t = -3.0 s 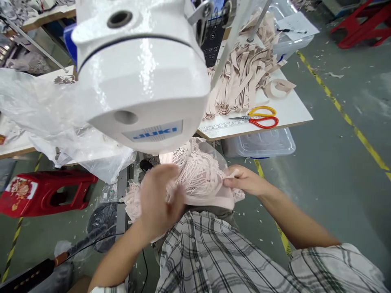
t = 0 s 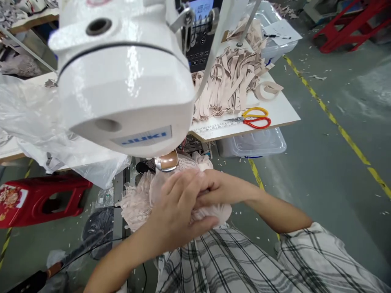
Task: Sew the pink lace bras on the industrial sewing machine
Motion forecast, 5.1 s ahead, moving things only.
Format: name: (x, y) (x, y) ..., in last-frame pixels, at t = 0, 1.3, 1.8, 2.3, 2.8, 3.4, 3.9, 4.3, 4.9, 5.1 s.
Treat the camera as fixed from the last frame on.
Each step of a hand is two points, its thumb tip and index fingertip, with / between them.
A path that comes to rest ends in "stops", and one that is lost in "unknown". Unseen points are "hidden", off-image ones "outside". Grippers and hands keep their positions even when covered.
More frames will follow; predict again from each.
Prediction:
pink lace bra: (191, 189) (178, 168) (184, 171) (201, 176) (189, 173) (194, 175) (194, 175) (194, 175) hidden hidden
pink lace bra: hidden hidden hidden hidden (158, 203) (158, 240) (203, 222) (194, 202) (181, 176) (180, 176)
left hand: (202, 210)/(200, 182) (149, 160)/(147, 158) (194, 190)/(173, 175) unknown
right hand: (198, 199)/(192, 199) (174, 156)/(186, 160) (186, 159)/(191, 166) (223, 157)/(224, 162) (193, 186)/(191, 162) (176, 216)/(171, 188) (214, 242)/(213, 236) (198, 207)/(185, 183) (171, 157)/(191, 160) (169, 156)/(189, 158)

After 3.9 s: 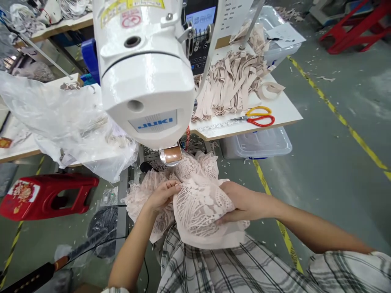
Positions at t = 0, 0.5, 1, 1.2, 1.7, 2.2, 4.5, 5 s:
pink lace bra: (205, 210) (196, 191) (184, 167) (183, 167) (179, 169) (185, 169) (181, 162) (179, 162)
left hand: (182, 187)/(183, 192) (198, 182)/(186, 194) (163, 154)/(152, 167) (160, 152)/(151, 163) (156, 154)/(143, 164) (156, 153)/(148, 162) (157, 145)/(153, 149) (160, 146)/(155, 144)
right hand: (214, 225)/(214, 222) (200, 195)/(188, 175) (175, 149)/(194, 153) (174, 149)/(192, 152) (187, 176)/(177, 169) (203, 172)/(199, 175) (180, 148)/(179, 139) (195, 160)/(184, 154)

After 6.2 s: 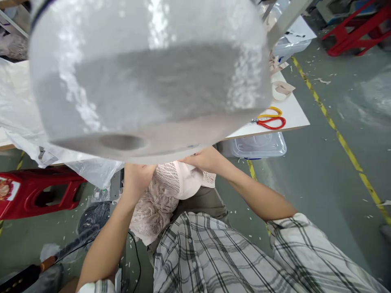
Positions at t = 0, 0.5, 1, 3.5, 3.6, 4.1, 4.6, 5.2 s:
pink lace bra: (182, 179) (185, 175) (184, 173) (200, 165) (200, 165) (200, 165) hidden hidden
pink lace bra: hidden hidden hidden (174, 258) (197, 273) (224, 226) (182, 184) (184, 180)
left hand: (157, 157)/(155, 162) (150, 158)/(148, 159) (188, 197)/(168, 176) (155, 253)/(155, 237) (175, 237)/(171, 222) (209, 211)/(196, 222) (161, 165)/(155, 177) (156, 163)/(151, 173)
right hand: (174, 158)/(191, 161) (179, 157)/(192, 161) (200, 158)/(209, 166) unknown

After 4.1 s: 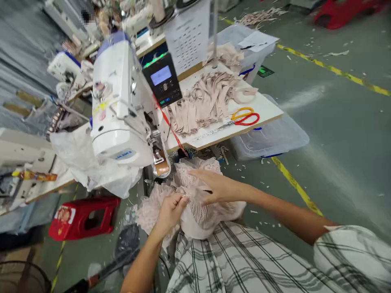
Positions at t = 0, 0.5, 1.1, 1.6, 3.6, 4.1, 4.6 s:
pink lace bra: (200, 208) (163, 179) (166, 177) (163, 176) (161, 175) (167, 172) (170, 172)
left hand: (187, 197)/(183, 208) (154, 172)/(153, 181) (153, 172)/(150, 178) (151, 170)/(146, 180) unknown
right hand: (199, 205)/(190, 183) (164, 166)/(179, 170) (165, 163)/(174, 168) unknown

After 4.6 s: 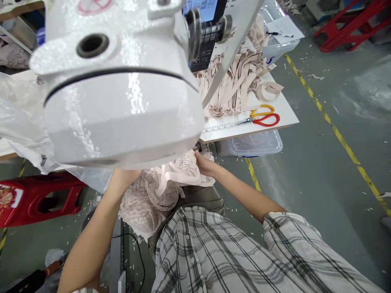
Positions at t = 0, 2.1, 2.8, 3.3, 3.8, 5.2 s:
pink lace bra: (177, 171) (178, 174) (211, 170) (199, 164) (199, 168) (199, 168)
scissors with red and yellow handles: (259, 117) (259, 117) (259, 117) (254, 92) (252, 95) (252, 95)
left hand: (147, 156)/(145, 159) (191, 199)/(172, 179) (169, 175)/(173, 168) (187, 170)/(190, 161) (175, 188)/(175, 178) (197, 219)/(188, 219)
right hand: (195, 153)/(179, 157) (190, 165)/(199, 171) (246, 149)/(240, 150) (241, 107)/(241, 105) (254, 121)/(255, 119) unknown

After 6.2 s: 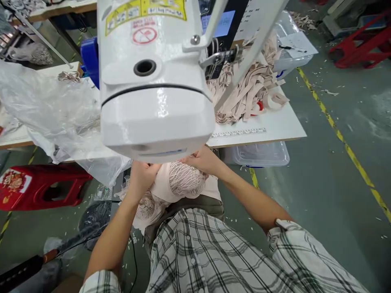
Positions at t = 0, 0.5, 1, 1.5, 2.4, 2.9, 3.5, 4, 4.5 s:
pink lace bra: (180, 181) (175, 179) (184, 177) (204, 193) (178, 176) (180, 173) (187, 171) (198, 206) (178, 181)
left hand: (161, 161)/(152, 170) (156, 161)/(150, 171) (160, 161)/(157, 169) (227, 250)/(223, 210) (158, 158)/(152, 158) (157, 156)/(153, 154) (152, 157)/(151, 154) (204, 211)/(194, 194) (163, 161)/(154, 171)
right hand: (176, 159)/(185, 163) (183, 176)/(174, 164) (200, 180)/(196, 183) (216, 234)/(215, 241) (179, 160)/(183, 159) (184, 156)/(182, 147) (209, 156)/(205, 154) (188, 204)/(189, 208) (173, 160)/(186, 163)

